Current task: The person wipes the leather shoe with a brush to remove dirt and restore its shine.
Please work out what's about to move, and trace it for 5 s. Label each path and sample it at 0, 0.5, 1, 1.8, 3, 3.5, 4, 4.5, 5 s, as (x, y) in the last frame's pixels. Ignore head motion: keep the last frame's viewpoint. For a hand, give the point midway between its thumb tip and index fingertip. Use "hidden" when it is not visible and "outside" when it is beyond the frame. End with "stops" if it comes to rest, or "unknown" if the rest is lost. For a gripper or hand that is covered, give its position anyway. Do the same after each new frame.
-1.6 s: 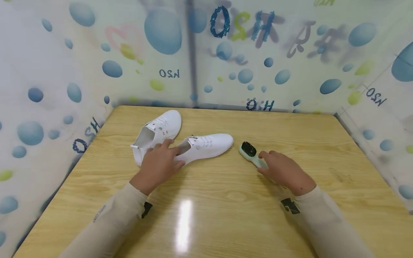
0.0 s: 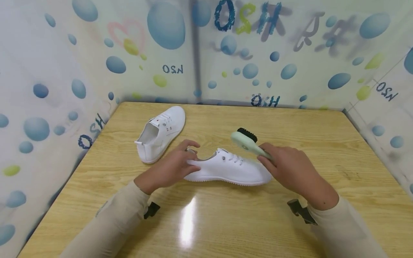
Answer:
light green shoe brush: (254, 147) (243, 155) (239, 154) (224, 173) (215, 172) (216, 171) (222, 172) (231, 171) (228, 167)
left hand: (195, 168) (196, 171) (195, 176) (192, 181) (198, 178) stops
right hand: (256, 156) (245, 162) (240, 158) (225, 175) (216, 173) (217, 172) (220, 172) (228, 172) (226, 170)

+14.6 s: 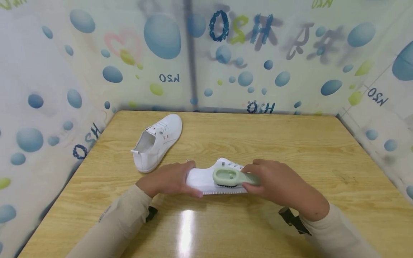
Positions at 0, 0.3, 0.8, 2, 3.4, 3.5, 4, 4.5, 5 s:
light green shoe brush: (239, 178) (242, 177) (241, 176) (247, 174) (250, 179) (253, 178) (240, 181) (246, 181) (240, 184)

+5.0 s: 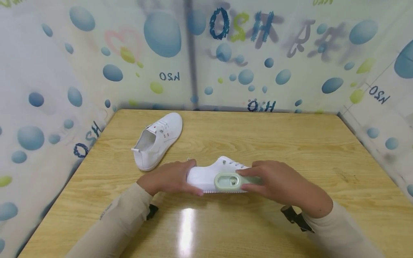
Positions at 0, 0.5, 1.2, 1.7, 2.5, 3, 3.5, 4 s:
light green shoe brush: (241, 182) (237, 182) (240, 185) (248, 182) (244, 179) (233, 179) (249, 174) (240, 176)
right hand: (236, 182) (232, 183) (237, 185) (244, 183) (239, 179) (228, 178) (243, 174) (235, 176)

